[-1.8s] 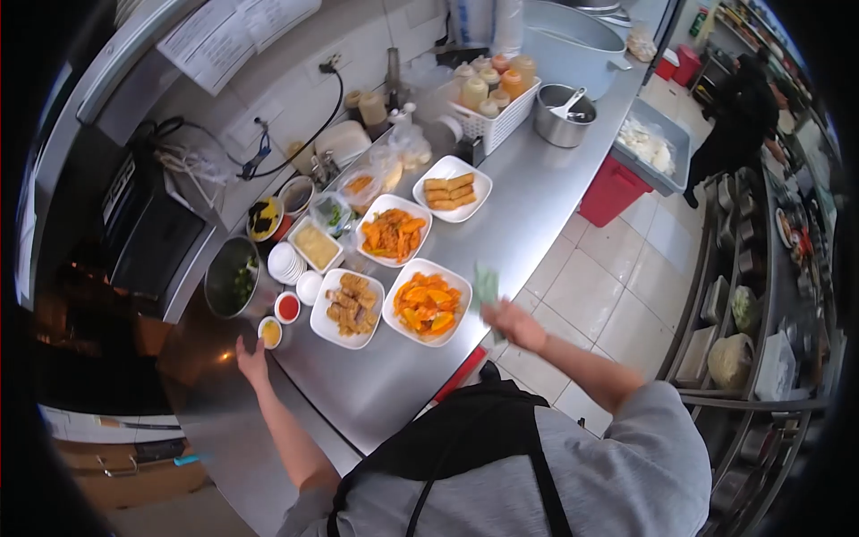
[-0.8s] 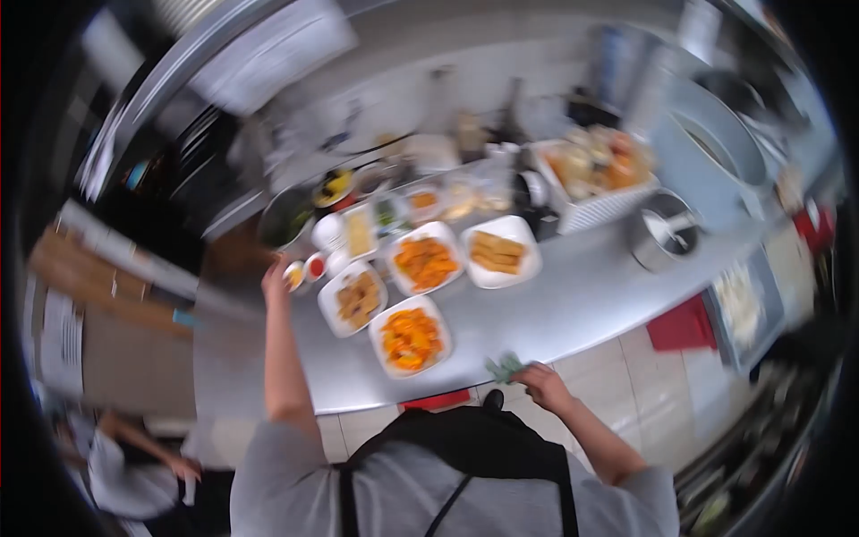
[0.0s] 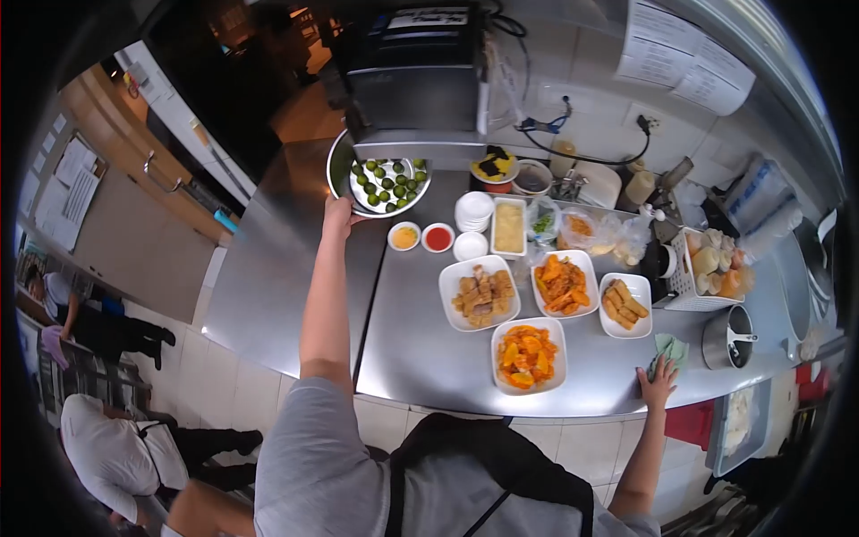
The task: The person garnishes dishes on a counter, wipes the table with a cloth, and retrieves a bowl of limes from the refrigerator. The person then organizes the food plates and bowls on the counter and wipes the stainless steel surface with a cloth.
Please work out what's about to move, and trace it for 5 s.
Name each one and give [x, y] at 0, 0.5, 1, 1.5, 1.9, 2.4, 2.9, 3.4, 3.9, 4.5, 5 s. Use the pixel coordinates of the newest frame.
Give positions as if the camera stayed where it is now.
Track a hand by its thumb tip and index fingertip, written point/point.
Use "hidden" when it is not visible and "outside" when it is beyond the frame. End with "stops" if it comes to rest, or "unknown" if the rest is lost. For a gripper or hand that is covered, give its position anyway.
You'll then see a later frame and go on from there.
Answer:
wide steel bowl of limes: [378, 175] [468, 285] [657, 469] [704, 474] [737, 450] [780, 439] [785, 415] [809, 421] hidden hidden hidden
left hand: [353, 199]/[353, 187] [409, 299]/[417, 276] [632, 433]/[640, 419] [705, 449]/[711, 442] [739, 426]/[744, 420] [782, 421]/[785, 415] [784, 405]/[787, 399] [805, 413]/[807, 409] unknown
right hand: [639, 373]/[664, 355] [613, 381]/[642, 356] [655, 507]/[679, 489] outside outside unknown

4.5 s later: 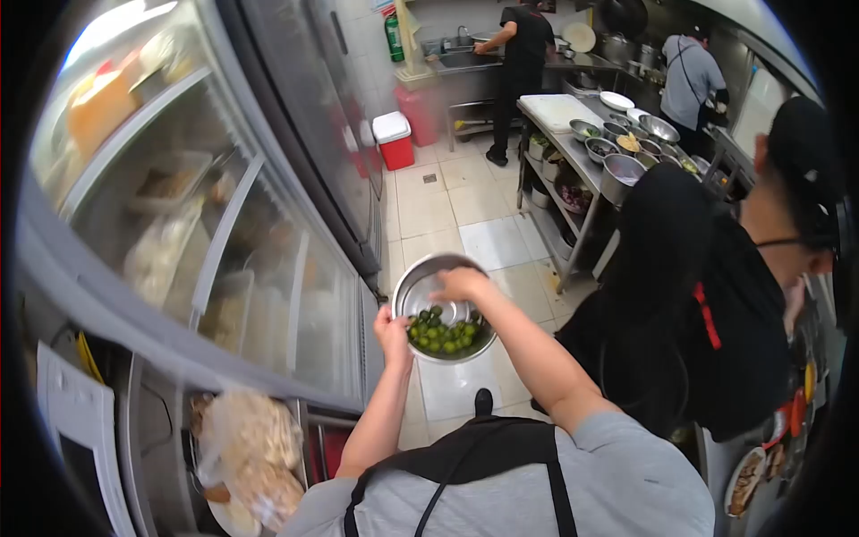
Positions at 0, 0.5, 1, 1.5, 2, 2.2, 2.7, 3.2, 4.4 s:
wide steel bowl of limes: [447, 309] [411, 154] [459, 104] [468, 78] [493, 72] [523, 76] [553, 90] stops
left hand: [406, 321]/[395, 320] [385, 171]/[377, 168] [448, 104]/[444, 101] [466, 79]/[463, 76] [479, 67]/[481, 63] [508, 74]/[507, 72] [505, 69]/[506, 71] [385, 51]/[382, 50] [357, 37]/[356, 31]
right hand: [429, 300]/[439, 278] [409, 158]/[413, 161] [438, 117]/[447, 112] [447, 90]/[455, 88] [475, 78]/[481, 82] [508, 70]/[514, 70] [476, 37]/[474, 35] [412, 47]/[407, 45] [357, 13]/[357, 9]

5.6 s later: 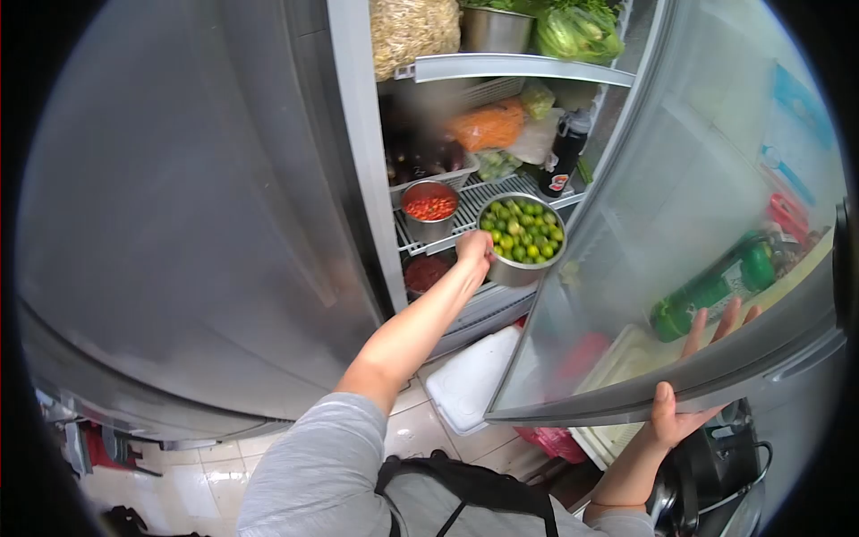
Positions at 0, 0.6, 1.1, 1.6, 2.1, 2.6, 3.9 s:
steel pot full of limes: [521, 235] [309, 466] outside hidden hidden hidden hidden
glass refrigerator door: [685, 228] [485, 384] hidden hidden hidden hidden hidden
left hand: [489, 240]/[485, 234] [295, 496]/[283, 492] outside unknown
right hand: [675, 384]/[766, 330] [470, 301]/[516, 274] outside unknown

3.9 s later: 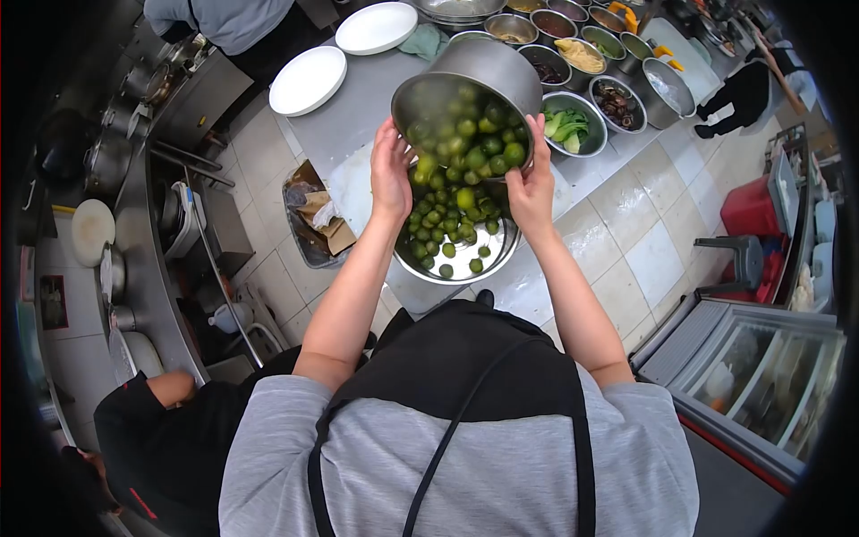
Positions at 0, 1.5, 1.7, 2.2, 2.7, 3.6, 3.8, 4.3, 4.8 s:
steel pot full of limes: [466, 114] [245, 294] [287, 444] [348, 517] outside outside outside outside outside
left hand: [390, 132]/[402, 114] [259, 326]/[248, 322] [316, 447]/[308, 451] outside outside outside outside [380, 529]/[391, 519] outside/[360, 533]
right hand: [516, 169]/[532, 119] [289, 231]/[249, 204] [271, 364]/[254, 356] [322, 470]/[311, 466] [339, 512]/[329, 512] outside outside outside outside

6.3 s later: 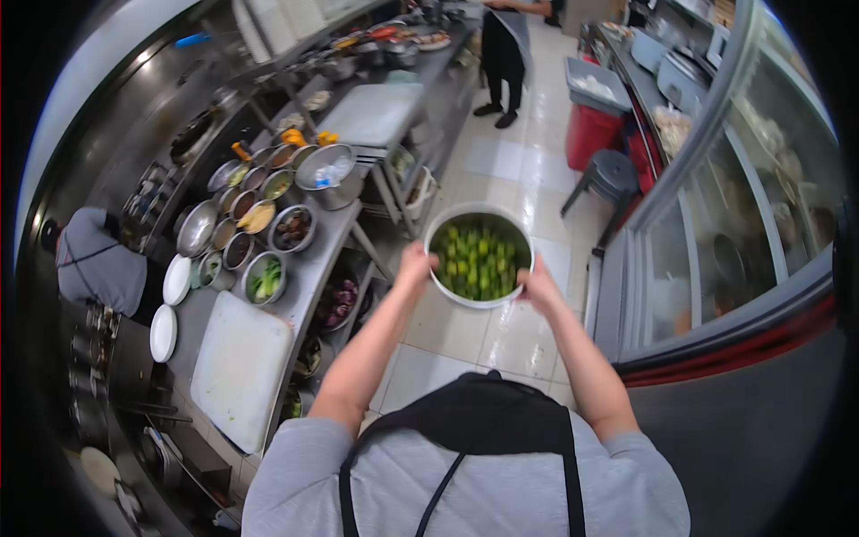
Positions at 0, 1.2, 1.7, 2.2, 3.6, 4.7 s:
wide steel bowl of limes: [479, 255] [557, 40] [539, 46] [533, 20] [560, 7] outside
left hand: [435, 264]/[434, 253] [531, 84]/[531, 80] [505, 86]/[501, 83] [510, 49]/[508, 48] [545, 21]/[543, 20] outside
right hand: [519, 277]/[521, 249] [575, 98]/[579, 91] [556, 68]/[557, 74] [598, 100]/[605, 102] [601, 35]/[603, 38] [612, 30]/[618, 30]

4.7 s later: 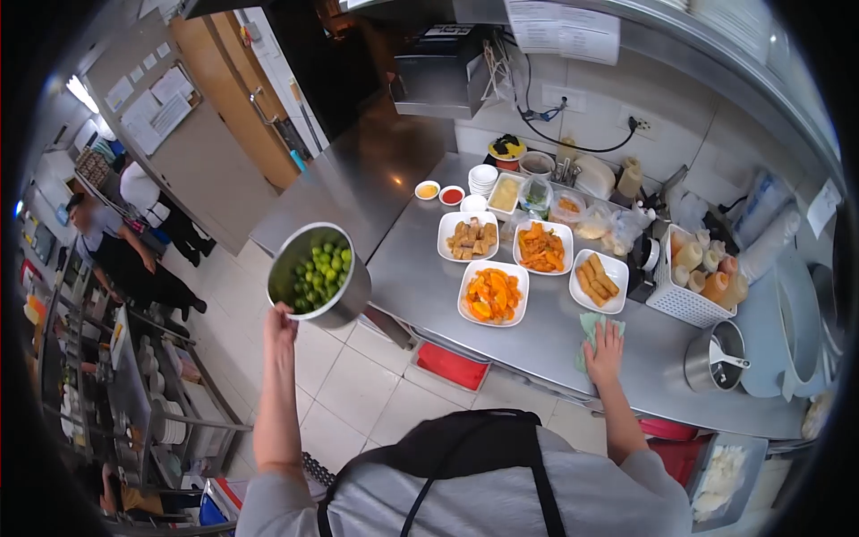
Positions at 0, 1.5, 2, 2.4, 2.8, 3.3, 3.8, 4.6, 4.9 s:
green cleaning cloth: [599, 336] [447, 165] [423, 88] [448, 146] [462, 148] [388, 151] [419, 176] [430, 330] [424, 395]
wide steel bowl of limes: [318, 274] [338, 176] [337, 176] [339, 178] [338, 175] [338, 177] [338, 177] [400, 136] [428, 139]
left hand: [291, 307]/[285, 299] [316, 188]/[315, 182] [315, 188]/[314, 183] [314, 191]/[317, 182] [315, 187]/[315, 181] [315, 187]/[316, 180] [316, 188]/[314, 184] [375, 146]/[371, 142] [405, 144]/[399, 140]
right hand: [588, 345]/[601, 324] [428, 170]/[436, 168] [421, 100]/[425, 87] [432, 143]/[448, 140] [444, 146]/[448, 143] [391, 151]/[389, 147] [414, 177]/[425, 173] [427, 322]/[430, 313] [423, 394]/[432, 383]

